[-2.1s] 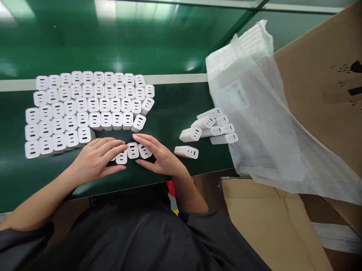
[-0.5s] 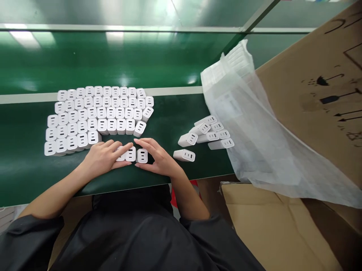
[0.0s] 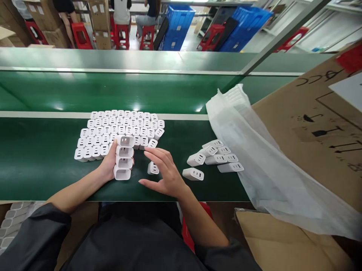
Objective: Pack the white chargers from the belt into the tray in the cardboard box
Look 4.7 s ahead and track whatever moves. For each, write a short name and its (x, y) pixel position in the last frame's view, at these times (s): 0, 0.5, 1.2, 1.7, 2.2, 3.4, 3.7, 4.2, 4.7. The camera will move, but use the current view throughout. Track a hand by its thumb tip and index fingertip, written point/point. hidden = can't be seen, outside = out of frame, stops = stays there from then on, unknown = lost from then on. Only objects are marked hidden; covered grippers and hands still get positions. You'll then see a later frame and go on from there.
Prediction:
row of four white chargers: (124, 157) (118, 180) (37, 246) (19, 229) (19, 227) hidden hidden hidden hidden
white charger: (193, 175) (193, 175) (193, 175) (193, 175) (193, 175) (193, 175) (193, 175) (189, 161) (164, 173)
left hand: (116, 138)/(132, 149) (112, 161)/(121, 158) outside outside outside unknown
right hand: (139, 178)/(145, 152) (121, 188)/(116, 167) (49, 248)/(22, 243) (26, 224)/(29, 231) (20, 225)/(21, 232) (147, 175)/(150, 160) (167, 180)/(174, 166) (189, 167)/(197, 160) (172, 176)/(166, 166)

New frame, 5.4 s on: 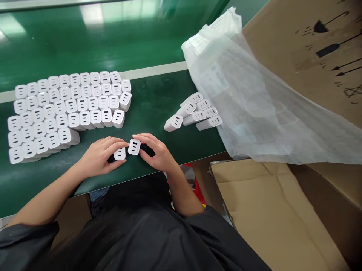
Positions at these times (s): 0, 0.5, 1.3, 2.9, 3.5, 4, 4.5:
white charger: (120, 154) (118, 150) (117, 149) hidden (114, 147) (112, 145) (112, 145)
white charger: (134, 147) (148, 135) (178, 135) (194, 125) (191, 125) stops
right hand: (141, 149)/(132, 138) (148, 140)/(152, 133) (177, 138)/(185, 134) (196, 130)/(193, 115) (173, 130)/(167, 117) (116, 121)/(109, 116) (115, 126)/(105, 122)

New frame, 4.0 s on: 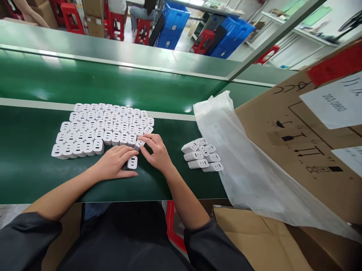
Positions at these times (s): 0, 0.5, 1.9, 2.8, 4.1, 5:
white charger: (132, 162) (132, 162) (132, 163) (149, 147) hidden (149, 165)
white charger: hidden hidden hidden hidden (135, 157) (127, 158)
row of four white chargers: hidden hidden hidden hidden (122, 158) (114, 158)
white charger: hidden hidden hidden hidden (152, 163) (143, 161)
left hand: (135, 169)/(137, 153) (116, 146)/(122, 137) (119, 150)/(130, 142) (123, 151)/(131, 141) (121, 170)/(131, 145) (112, 162)/(123, 146)
right hand: (142, 144)/(137, 139) (139, 148)/(132, 142) (131, 169)/(127, 156) (148, 151)/(144, 139) (144, 173)/(136, 152) (135, 168)/(129, 151)

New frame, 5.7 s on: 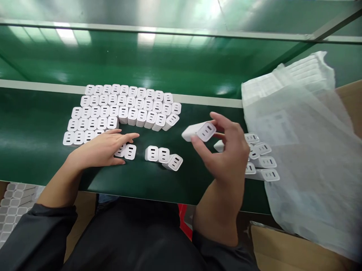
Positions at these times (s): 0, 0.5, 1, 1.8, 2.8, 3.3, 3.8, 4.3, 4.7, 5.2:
white charger: (174, 162) (174, 162) (170, 164) (173, 163) (177, 166) (179, 168) (164, 170) (168, 166) (171, 164) (172, 165)
white charger: hidden hidden (119, 137) (120, 136) (148, 167) (109, 164) (110, 160) (109, 137) stops
row of four white chargers: (126, 151) (126, 151) (144, 153) (141, 153) (134, 157) (134, 157) (140, 157) (134, 154) stops
white charger: (164, 155) (164, 155) (161, 157) (163, 158) (166, 160) (168, 162) (159, 163) (161, 162) (163, 160) (163, 160)
left hand: (124, 160)/(138, 135) (128, 158)/(138, 138) (144, 163)/(149, 144) (121, 141)/(129, 131) (142, 175)/(155, 154) (109, 173)/(113, 157) (111, 170)/(106, 145) (121, 156)/(131, 134) (121, 160)/(126, 129) (133, 165)/(139, 138)
right hand: (190, 140)/(203, 118) (175, 155)/(174, 130) (158, 169)/(150, 139) (156, 167)/(149, 140) (148, 175)/(155, 163) (159, 163)/(164, 147) (145, 169)/(142, 150) (149, 164)/(142, 151) (151, 165)/(145, 148) (157, 172)/(149, 142)

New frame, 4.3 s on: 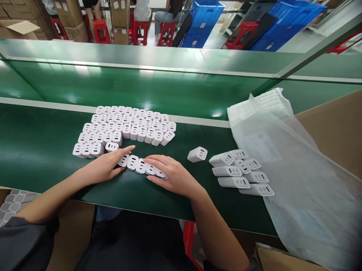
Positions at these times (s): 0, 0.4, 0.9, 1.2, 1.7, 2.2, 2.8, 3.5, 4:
row of four white chargers: (136, 164) (138, 163) (138, 163) (139, 168) (138, 172) (109, 180) (60, 222) (20, 222) (30, 216)
white charger: (161, 173) (162, 171) (163, 172) (166, 176) (161, 178) (152, 174) stops
left hand: (124, 167)/(134, 147) (124, 170)/(130, 142) (134, 176)/(141, 150) (134, 174)/(141, 160) (143, 184)/(142, 162) (96, 164)/(118, 164) (51, 202)/(74, 194) (37, 245)/(34, 232) (46, 243)/(41, 230)
right hand: (149, 175)/(143, 162) (151, 176)/(146, 159) (157, 184)/(150, 154) (152, 182)/(143, 160) (147, 184)/(143, 165) (149, 185)/(145, 157) (69, 230)/(48, 213) (40, 211)/(25, 220) (36, 210)/(36, 214)

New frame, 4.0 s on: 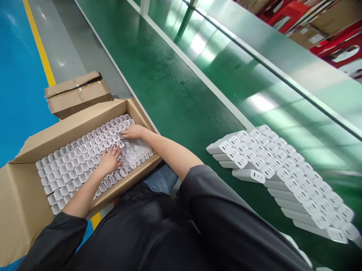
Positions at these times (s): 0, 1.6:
right hand: (129, 136)/(125, 137) (132, 141)/(134, 137)

